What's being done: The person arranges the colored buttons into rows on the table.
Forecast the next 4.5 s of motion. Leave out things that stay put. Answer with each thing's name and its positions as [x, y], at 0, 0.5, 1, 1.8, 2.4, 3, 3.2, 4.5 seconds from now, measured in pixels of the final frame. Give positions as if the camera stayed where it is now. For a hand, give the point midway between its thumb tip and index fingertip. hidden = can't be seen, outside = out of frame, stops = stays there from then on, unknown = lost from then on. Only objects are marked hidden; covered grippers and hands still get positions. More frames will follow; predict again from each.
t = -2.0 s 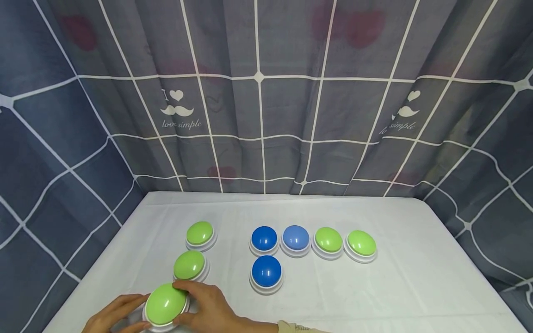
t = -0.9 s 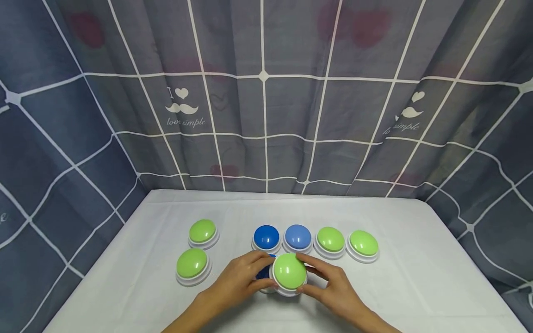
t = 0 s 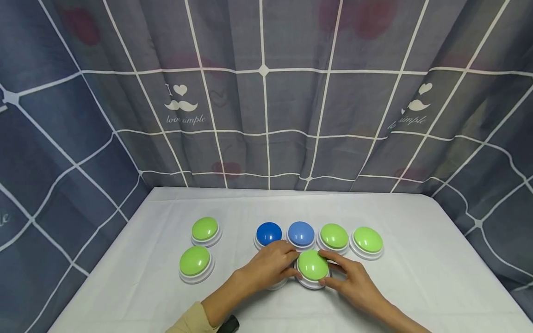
green dome button with white base: [196, 263] [196, 263] [196, 263] [196, 263] [196, 263] [216, 254] [235, 254] [357, 279]
left hand: [299, 271] [298, 273] [284, 264] [184, 264] [186, 274] [207, 265] [224, 263] [345, 286]
right hand: [317, 270] [315, 272] [310, 261] [215, 263] [201, 271] [220, 257] [240, 256] [367, 285]

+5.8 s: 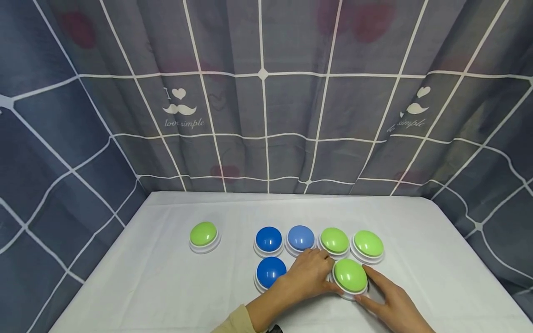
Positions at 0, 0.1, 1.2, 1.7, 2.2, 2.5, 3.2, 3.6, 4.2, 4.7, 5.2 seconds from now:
green dome button with white base: [204, 236] [204, 236] [204, 236] [204, 236] [203, 236] [203, 236] [228, 223] [265, 224] [337, 244] [378, 270] hidden
left hand: [339, 282] [337, 280] [201, 242] [187, 247] [194, 244] [195, 243] [220, 230] [256, 231] [328, 248] [369, 277] unknown
right hand: [357, 284] [356, 280] [239, 236] [214, 238] [210, 238] [207, 239] [232, 224] [270, 226] [343, 247] [386, 275] unknown

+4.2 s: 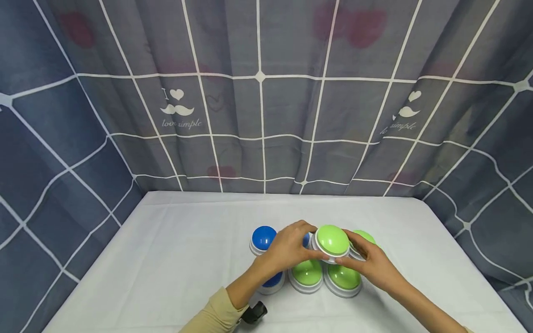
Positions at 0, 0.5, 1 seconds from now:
green dome button with white base: [331, 242] [371, 267] hidden
left hand: [323, 247] [362, 274] unknown
right hand: [337, 245] [379, 272] unknown

